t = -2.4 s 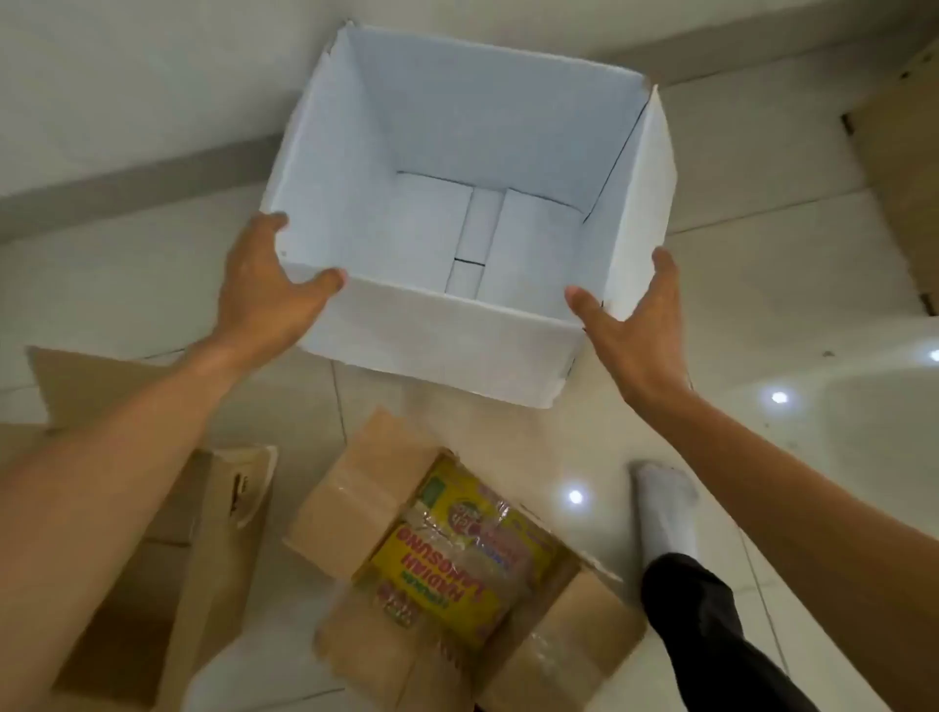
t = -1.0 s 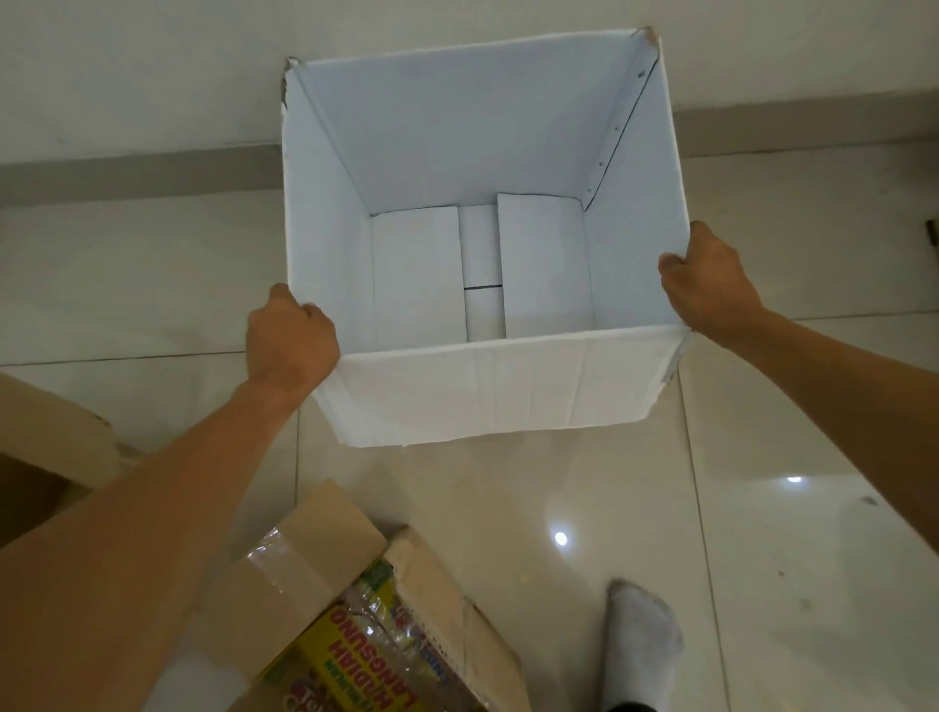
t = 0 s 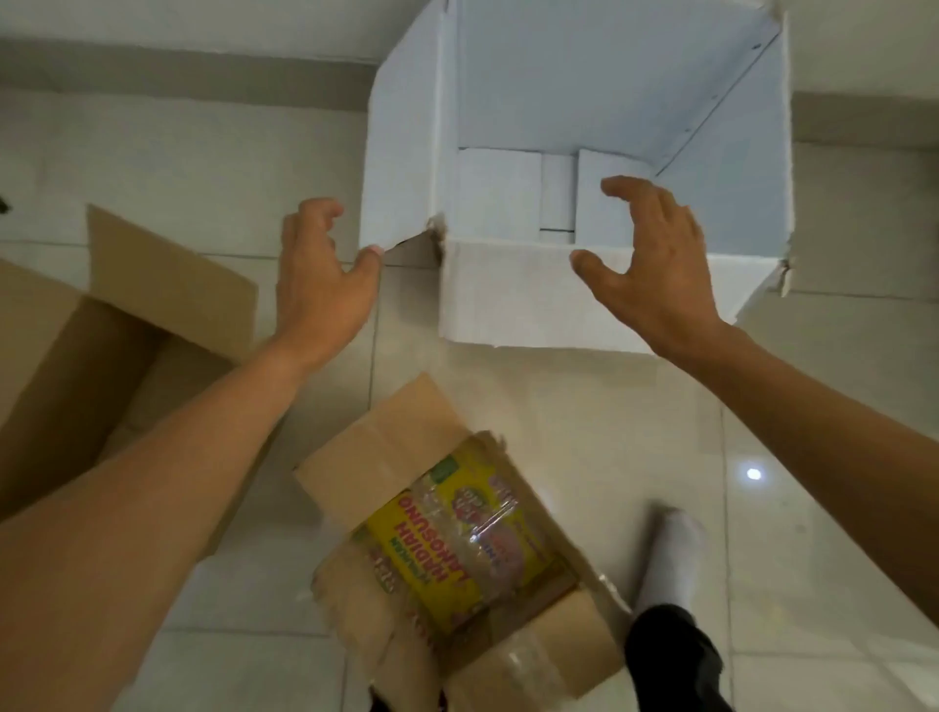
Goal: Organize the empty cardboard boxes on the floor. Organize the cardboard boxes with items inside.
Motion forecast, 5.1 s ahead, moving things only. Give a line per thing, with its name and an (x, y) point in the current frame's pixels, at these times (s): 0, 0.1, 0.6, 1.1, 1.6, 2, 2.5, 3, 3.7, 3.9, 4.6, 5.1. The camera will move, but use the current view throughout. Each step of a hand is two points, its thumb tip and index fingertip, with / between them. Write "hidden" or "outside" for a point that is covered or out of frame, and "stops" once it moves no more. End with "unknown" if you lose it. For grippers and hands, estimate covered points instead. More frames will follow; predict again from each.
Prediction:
plain brown cardboard box: (117, 389) (117, 389) (117, 389) (117, 389) (165, 425) (166, 421) (153, 418) (160, 406) (144, 410) (134, 412) stops
left hand: (374, 244)/(343, 204) (335, 292)/(311, 258) (90, 502)/(59, 478) outside outside outside outside outside outside outside (268, 615)/(205, 573) (389, 646)/(358, 627)
right hand: (578, 249)/(605, 184) (509, 283)/(535, 220) (254, 459)/(282, 399) (168, 431)/(167, 369) (170, 334)/(157, 254) (178, 320)/(186, 245) (181, 379)/(199, 364) (212, 464)/(231, 448) (204, 469)/(227, 460) (193, 474)/(237, 454) (516, 685)/(520, 683) (567, 540)/(584, 505)

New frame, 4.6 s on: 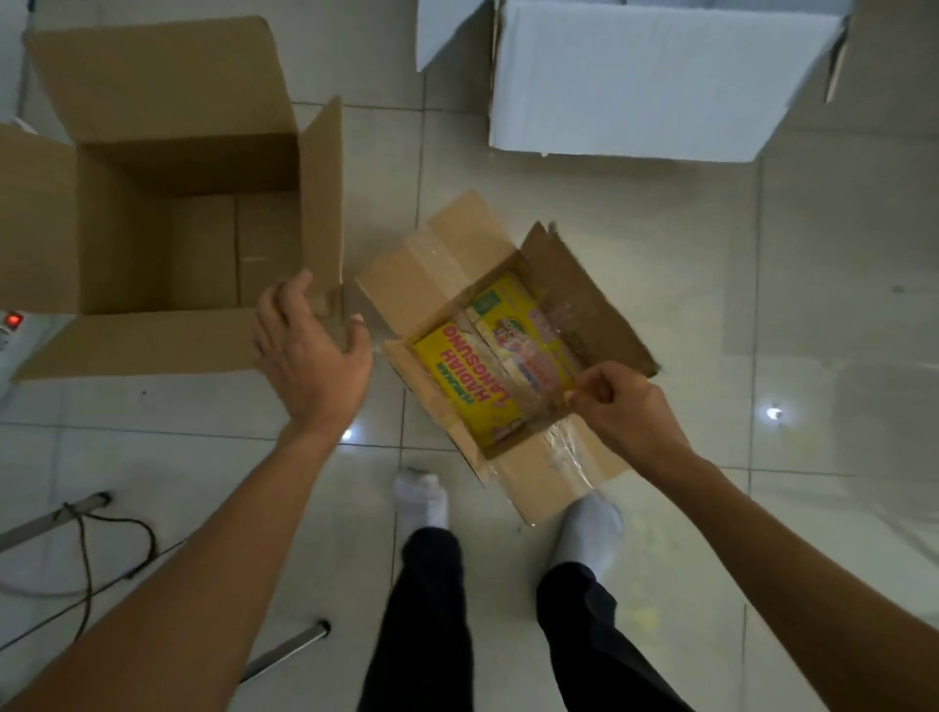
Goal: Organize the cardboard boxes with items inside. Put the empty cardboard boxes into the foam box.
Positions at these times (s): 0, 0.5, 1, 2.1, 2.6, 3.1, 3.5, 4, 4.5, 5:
plain brown cardboard box: (183, 220) (183, 220) (183, 220) (183, 220) (183, 220) (183, 220) (183, 220) (183, 220) (183, 220) (214, 227)
small cardboard box with yellow print inside: (499, 360) (506, 360) (517, 357) (521, 346) (526, 335) (540, 347) (535, 349) (538, 365) stops
left hand: (359, 319)/(307, 276) (450, 406)/(421, 398) (436, 334)/(435, 322) (451, 387)/(403, 408) (420, 363)/(399, 354) (438, 339)/(430, 326) (425, 346)/(415, 332) (405, 347)/(388, 320) (136, 257)/(124, 247) outside
right hand: (570, 393)/(574, 392) (612, 310)/(627, 287) (624, 428)/(619, 431) (647, 323)/(678, 293) (682, 346)/(689, 344) (663, 395)/(669, 397) (677, 390)/(682, 393) (590, 341)/(615, 310) (330, 238)/(363, 235) (304, 199)/(337, 193)

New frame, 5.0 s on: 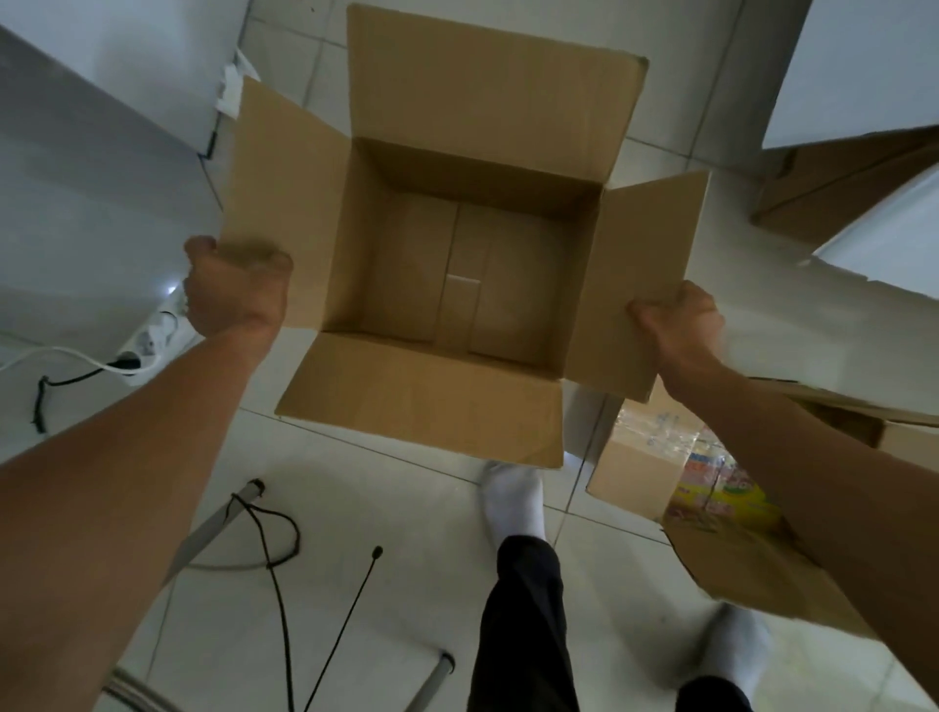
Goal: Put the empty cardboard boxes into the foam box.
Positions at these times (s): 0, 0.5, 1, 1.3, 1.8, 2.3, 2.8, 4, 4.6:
plain brown cardboard box: (462, 257) (476, 266) (649, 251) outside outside outside outside outside outside
left hand: (281, 254)/(219, 247) (308, 245)/(305, 284) (460, 237)/(440, 323) outside unknown
right hand: (635, 293)/(655, 283) (645, 283)/(645, 295) outside outside unknown

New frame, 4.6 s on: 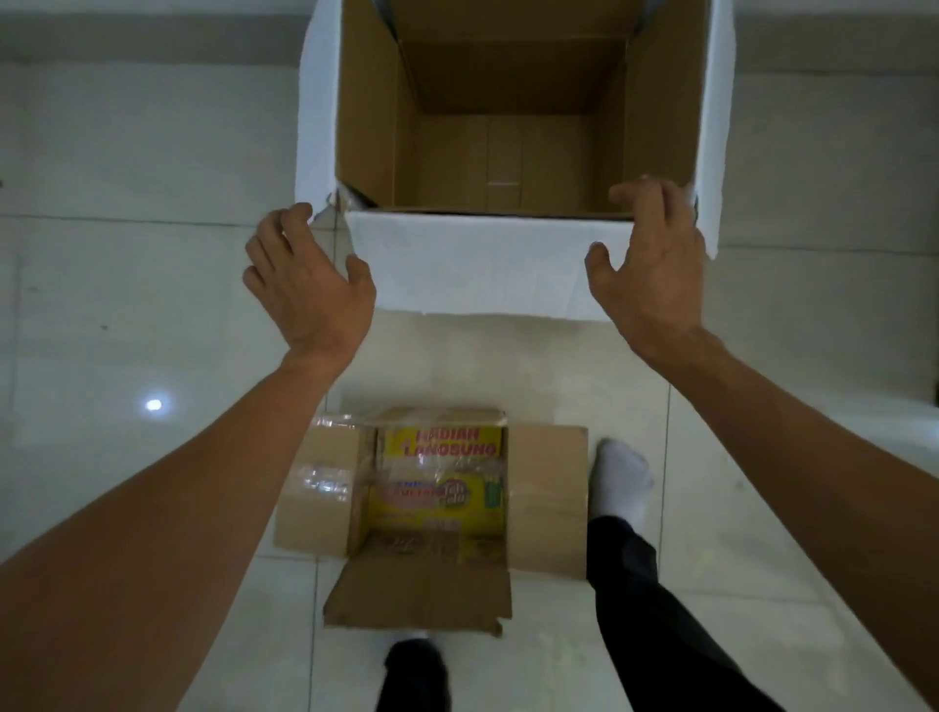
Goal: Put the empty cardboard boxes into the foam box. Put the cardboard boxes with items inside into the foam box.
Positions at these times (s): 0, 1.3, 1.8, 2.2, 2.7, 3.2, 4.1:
small cardboard box with yellow print inside: (436, 499) (430, 493) (422, 513) (403, 443) outside outside (499, 105)
left hand: (350, 263)/(308, 216) (318, 508)/(311, 509) (290, 539)/(262, 594) (151, 455)/(119, 528) outside outside (401, 80)/(376, 72)
right hand: (591, 242)/(616, 192) (541, 517)/(543, 510) (561, 531)/(569, 566) (673, 460)/(692, 499) outside outside (599, 96)/(618, 112)

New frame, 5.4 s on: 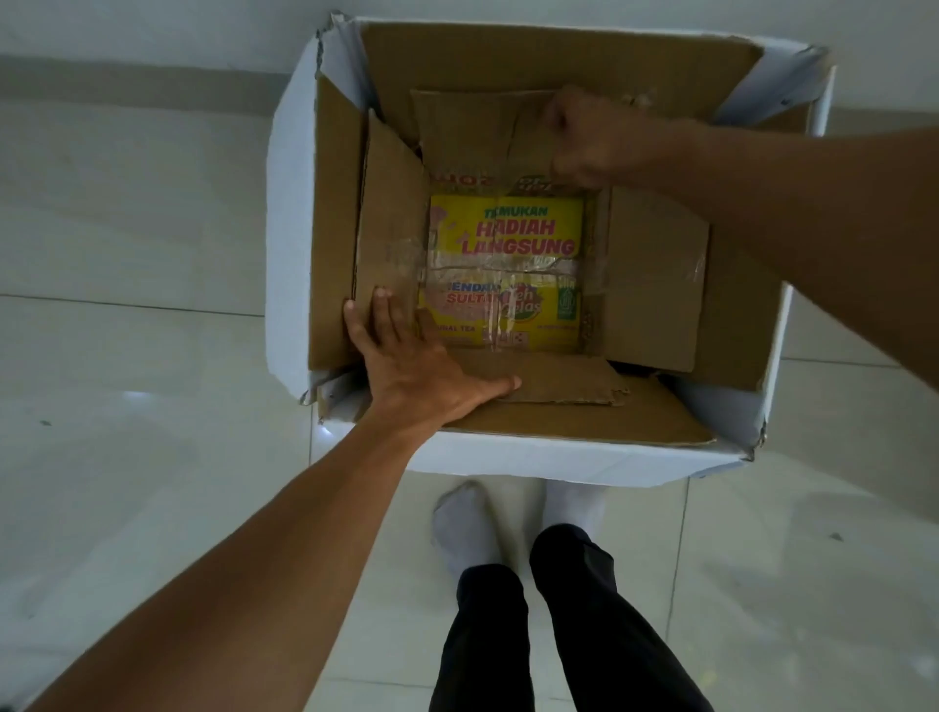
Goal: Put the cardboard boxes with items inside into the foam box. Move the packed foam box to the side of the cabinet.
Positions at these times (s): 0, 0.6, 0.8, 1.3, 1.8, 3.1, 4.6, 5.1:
large white box: (543, 257) (543, 257) (543, 257) (533, 267) (609, 348) outside outside outside
plain brown cardboard box: (543, 242) (543, 242) (543, 242) (532, 236) (618, 320) outside outside outside
small cardboard box with yellow print inside: (509, 257) (513, 261) (515, 263) (520, 271) (617, 368) outside outside outside
left hand: (520, 374)/(412, 288) (471, 319)/(398, 217) (376, 303)/(293, 219) (347, 313)/(346, 309) (429, 405)/(431, 406) (832, 509)/(807, 497) (934, 520)/(935, 523) (923, 516)/(908, 507)
right hand: (558, 161)/(554, 115) (633, 371)/(624, 293) (698, 316)/(714, 244) (710, 374)/(729, 362) (811, 466)/(810, 461) outside outside outside

